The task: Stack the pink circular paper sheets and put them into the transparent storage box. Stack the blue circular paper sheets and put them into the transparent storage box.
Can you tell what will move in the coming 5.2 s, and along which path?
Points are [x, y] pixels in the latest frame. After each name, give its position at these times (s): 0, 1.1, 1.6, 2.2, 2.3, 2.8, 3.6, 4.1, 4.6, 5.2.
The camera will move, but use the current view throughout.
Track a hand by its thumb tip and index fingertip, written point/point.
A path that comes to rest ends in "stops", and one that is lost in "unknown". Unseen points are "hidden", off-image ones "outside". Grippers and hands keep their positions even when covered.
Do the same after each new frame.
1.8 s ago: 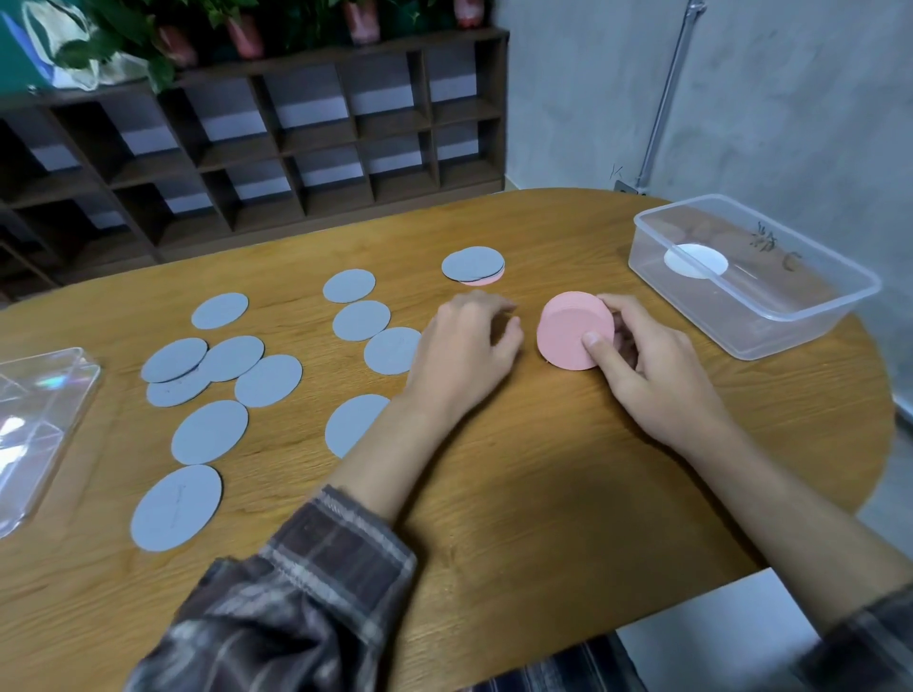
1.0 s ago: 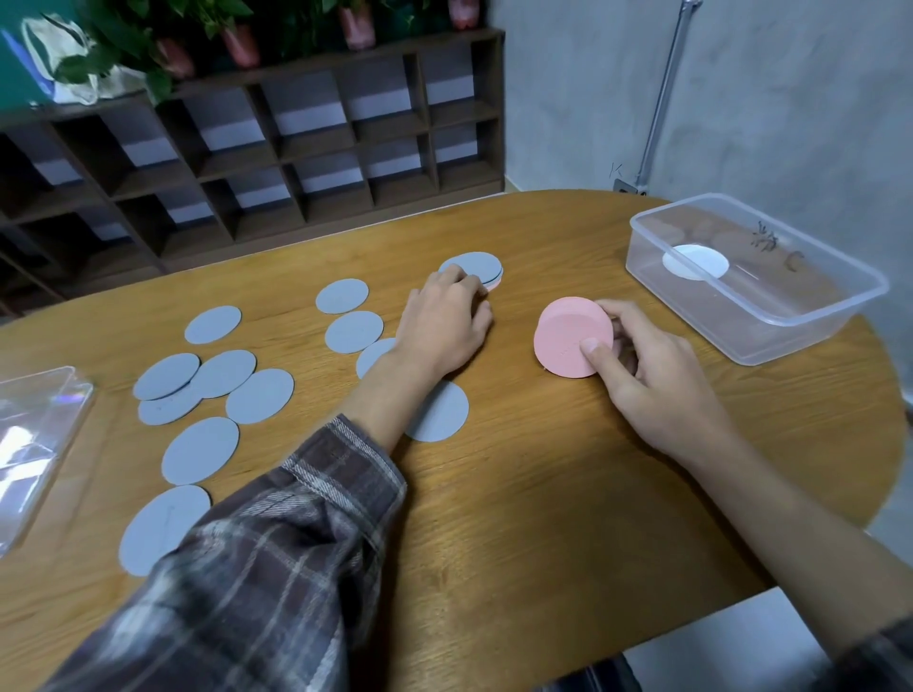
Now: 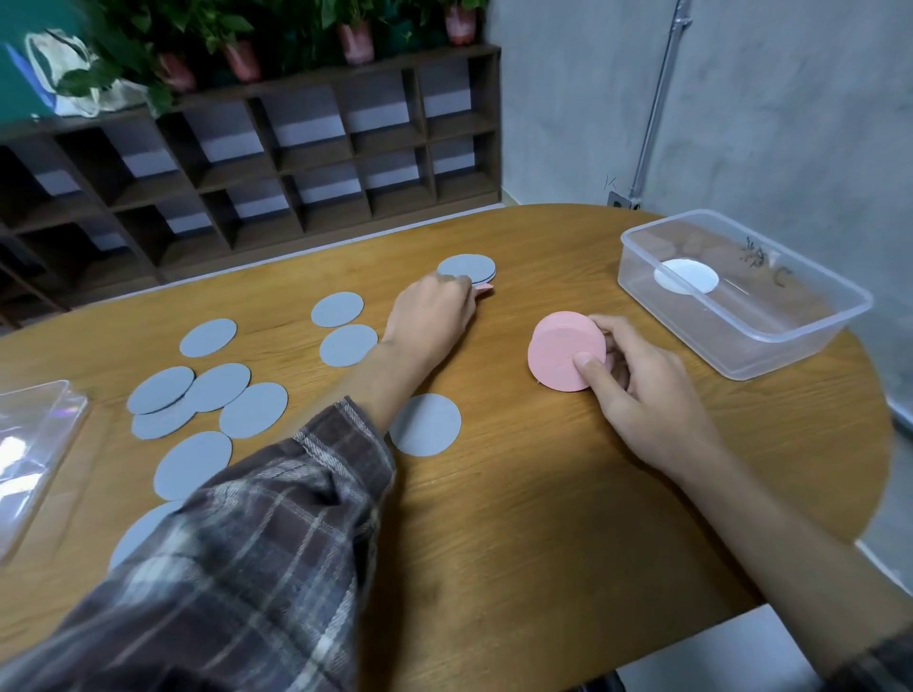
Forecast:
stack of pink paper circles: [566, 351] [552, 353] [550, 356] [518, 395] [494, 409] [178, 488] outside outside outside outside
pink paper circle: [482, 288] [547, 366] hidden hidden hidden hidden hidden hidden hidden hidden
left hand: [468, 285]/[450, 299] [526, 366]/[519, 322] [528, 359]/[508, 315] [497, 412]/[491, 384] [473, 426]/[464, 398] [150, 507]/[135, 477] outside outside outside [125, 532]/[136, 485]
right hand: [581, 359]/[574, 330] [591, 355]/[572, 305] [561, 380]/[577, 302] [545, 402]/[533, 372] [522, 419]/[508, 387] [204, 481]/[202, 454] outside outside outside [169, 460]/[147, 436]

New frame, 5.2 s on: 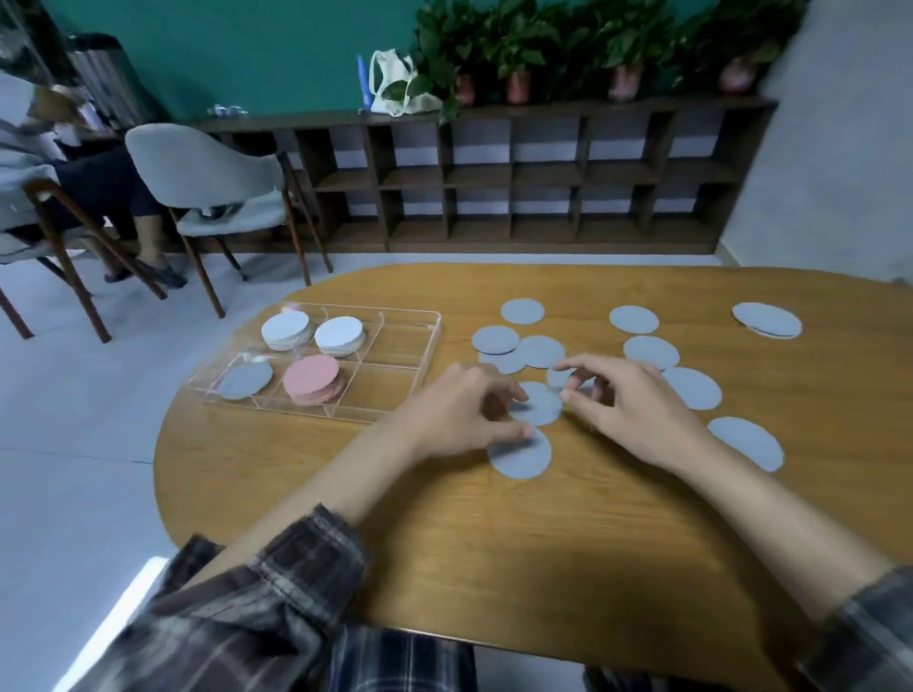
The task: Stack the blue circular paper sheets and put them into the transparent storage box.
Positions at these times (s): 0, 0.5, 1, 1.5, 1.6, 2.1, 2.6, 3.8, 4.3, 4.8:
blue paper circle: [519, 452] [537, 442] [535, 442] [594, 398] [606, 387] [609, 380] [598, 381] [627, 366] [617, 376] [608, 377]
blue paper circle: [536, 404] [536, 404] [536, 404] [536, 404] [536, 404] [553, 404] [561, 387] hidden hidden hidden
blue paper circle: [564, 377] [564, 377] [564, 377] [564, 377] [564, 377] [564, 377] [564, 377] [577, 372] [593, 376] hidden
left hand: [532, 434]/[523, 405] [561, 448]/[555, 414] [555, 444]/[553, 414] [567, 372]/[558, 376] [564, 381]/[553, 370] [576, 422]/[556, 392] [546, 363]/[547, 376] [570, 356]/[562, 370] [570, 367]/[575, 359] [575, 375]/[563, 359]
right hand: [565, 396]/[553, 375] [583, 409]/[571, 388] [584, 404]/[571, 391] [602, 385]/[594, 387] [614, 377]/[607, 379] [617, 372]/[613, 366] [618, 372]/[594, 368] [649, 360]/[630, 355] [637, 362]/[608, 357] [626, 369]/[611, 363]

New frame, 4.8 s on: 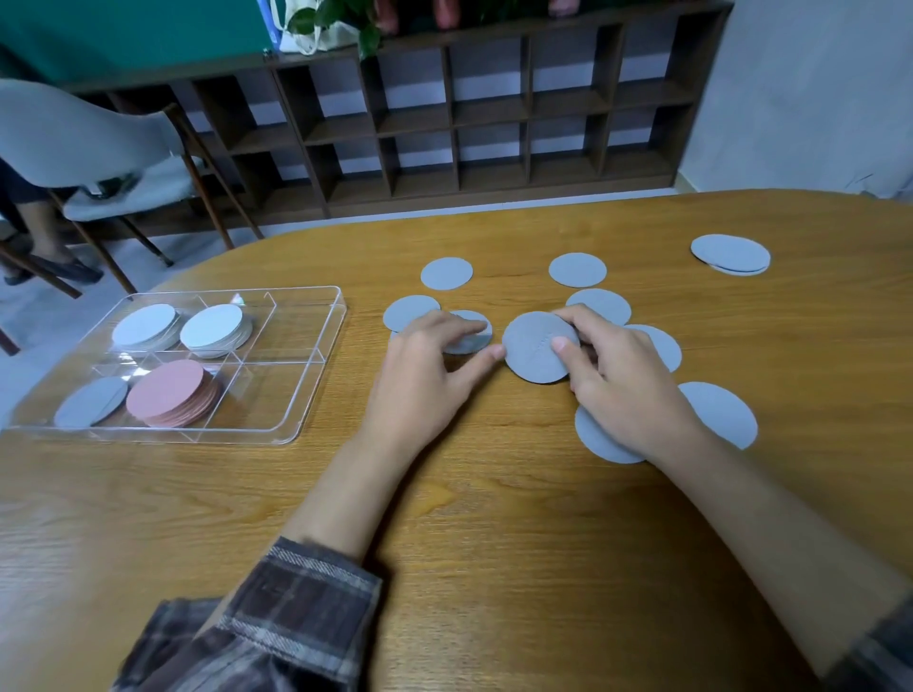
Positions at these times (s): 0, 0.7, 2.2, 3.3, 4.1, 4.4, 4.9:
blue paper circle: [541, 347] [545, 345] [530, 355] [522, 354] [535, 356] [535, 355] [544, 344]
blue paper circle: [411, 311] [411, 311] [435, 332] [517, 352] hidden hidden hidden
blue paper circle: [399, 337] [399, 337] [399, 337] [399, 337] [439, 348] [455, 333] [500, 353]
left hand: [499, 349]/[485, 329] [463, 323]/[460, 339] [448, 345]/[431, 321] [493, 349]/[490, 334] [457, 346]/[442, 330] [445, 319]/[450, 335] [479, 329]/[475, 337]
right hand: [559, 336]/[541, 330] [566, 334]/[548, 325] [549, 343]/[531, 339] [548, 332]/[519, 326] [550, 345]/[538, 332] [553, 345]/[538, 334] [553, 335]/[529, 312]

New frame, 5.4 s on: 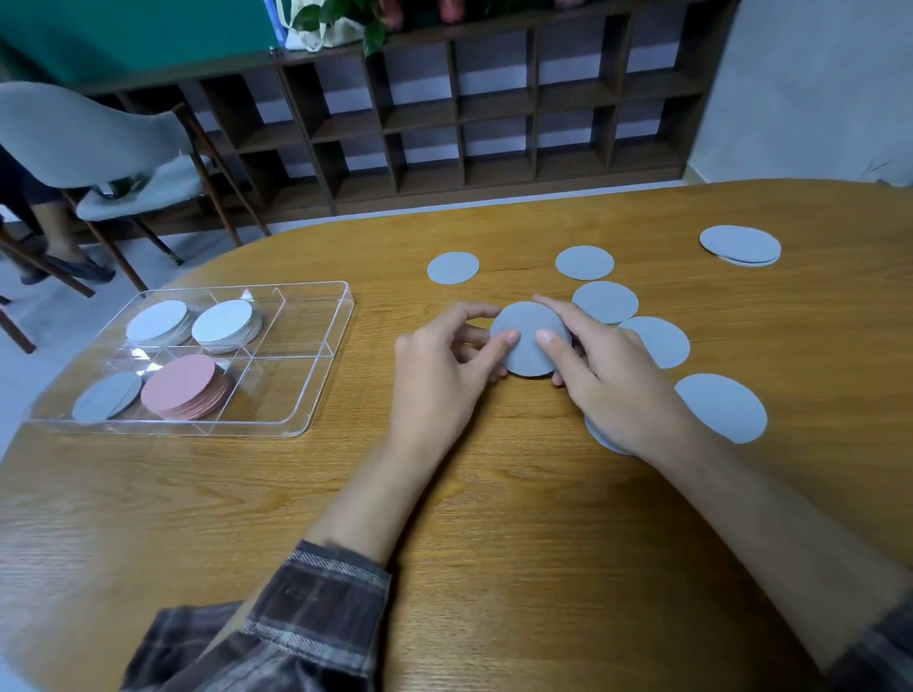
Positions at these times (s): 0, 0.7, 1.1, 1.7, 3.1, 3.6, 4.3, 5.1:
blue paper circle: [529, 338] [551, 333] [551, 333] [554, 333] [597, 329] [684, 329] [635, 348] [725, 321]
blue paper circle: [454, 267] [454, 267] [466, 272] [477, 311] [595, 333] hidden hidden hidden
blue paper circle: [605, 434] [605, 434] [605, 434] [605, 434] [605, 434] [639, 419] [645, 357] hidden
left hand: [511, 335]/[499, 315] [475, 300]/[466, 275] [481, 285]/[456, 259] [451, 295]/[449, 311] [577, 336]/[556, 297] [639, 442]/[621, 379] [615, 355]/[607, 320] [736, 428]/[698, 361]
right hand: [547, 328]/[533, 290] [568, 327]/[553, 305] [568, 325]/[554, 302] [573, 327]/[554, 301] [617, 326]/[594, 293] [705, 328]/[683, 307] [680, 332]/[632, 311] [751, 313]/[725, 301]

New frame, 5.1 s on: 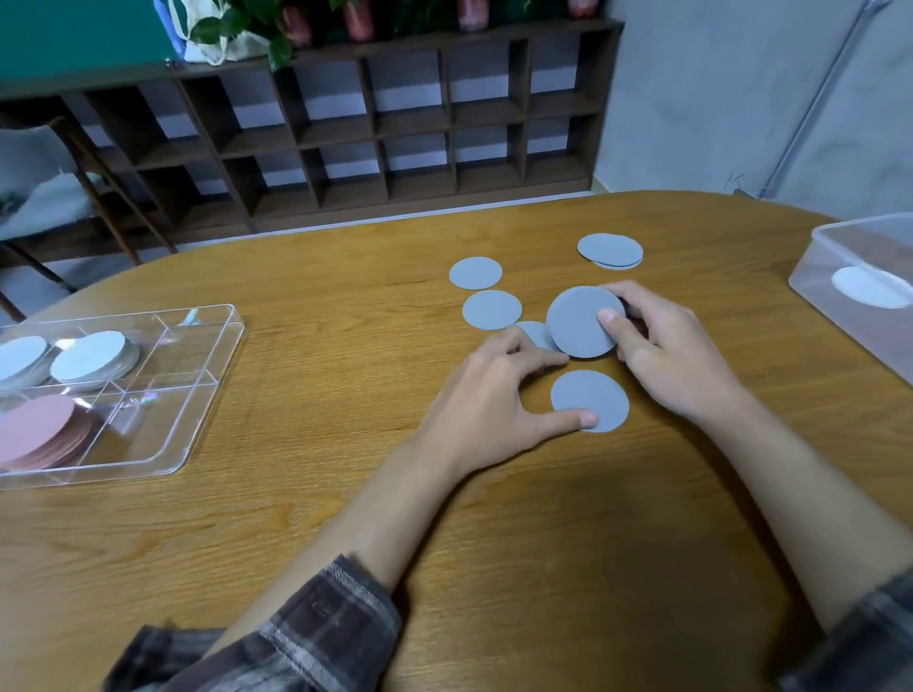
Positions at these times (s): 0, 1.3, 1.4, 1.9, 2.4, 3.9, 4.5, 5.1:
blue paper circle: [585, 321] [540, 342] [546, 341] [576, 318] [558, 318] [572, 316] [571, 316] [565, 312]
blue paper circle: [589, 401] [535, 344] [543, 340] hidden hidden hidden hidden hidden
blue paper circle: [536, 335] hidden hidden [523, 361] [528, 349] hidden hidden hidden
blue paper circle: [492, 310] [492, 310] [492, 310] [492, 310] [492, 310] [495, 308] [497, 311] [523, 326]
left hand: [593, 419]/[566, 359] [518, 344]/[503, 316] [522, 343]/[509, 319] [540, 377]/[519, 349] [505, 339]/[501, 343] [498, 329]/[483, 293] [478, 301]/[469, 312] [506, 328]/[512, 312]
right hand: [604, 313]/[584, 303] [557, 337]/[539, 306] [567, 333]/[548, 316] [592, 312]/[580, 298] [579, 318]/[555, 293] [589, 313]/[578, 286] [588, 312]/[578, 282] [579, 315]/[564, 276]

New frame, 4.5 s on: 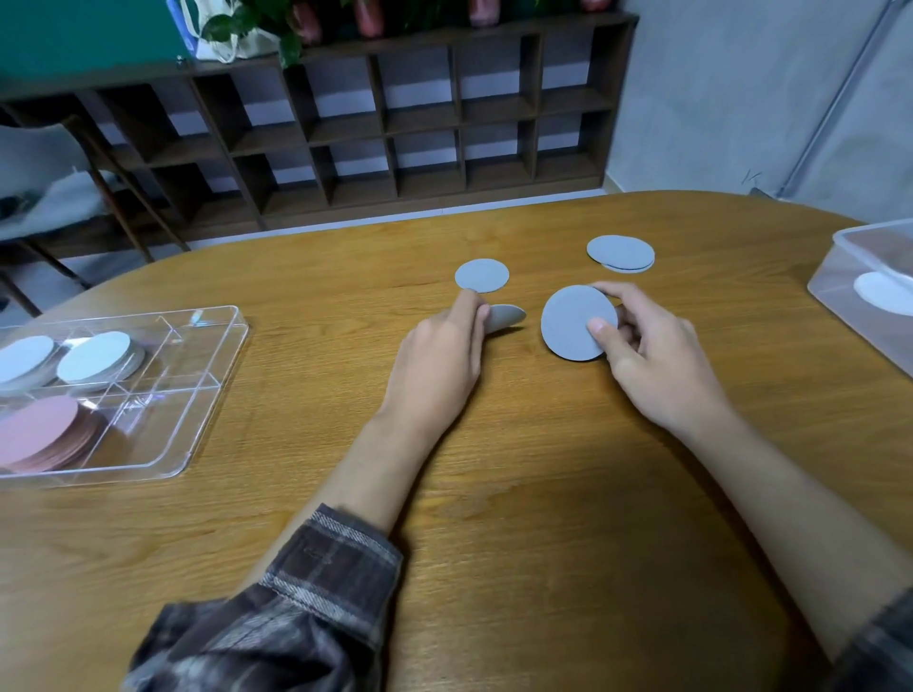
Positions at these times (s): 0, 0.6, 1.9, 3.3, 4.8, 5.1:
blue paper circle: [579, 322] [573, 318] [577, 320] [572, 321] [699, 315] [711, 305]
blue paper circle: [502, 317] [529, 332] hidden hidden hidden hidden
blue paper circle: [482, 275] [482, 275] [487, 275] [536, 331] hidden hidden
left hand: [483, 307]/[474, 317] [511, 334]/[518, 318] [492, 303]/[482, 275] [527, 326]/[522, 292] [579, 313]/[575, 296] [620, 282]/[606, 244]
right hand: [596, 319]/[586, 287] [587, 321]/[571, 281] [591, 321]/[586, 294] [582, 326]/[569, 296] [717, 314]/[709, 300] [729, 305]/[726, 291]

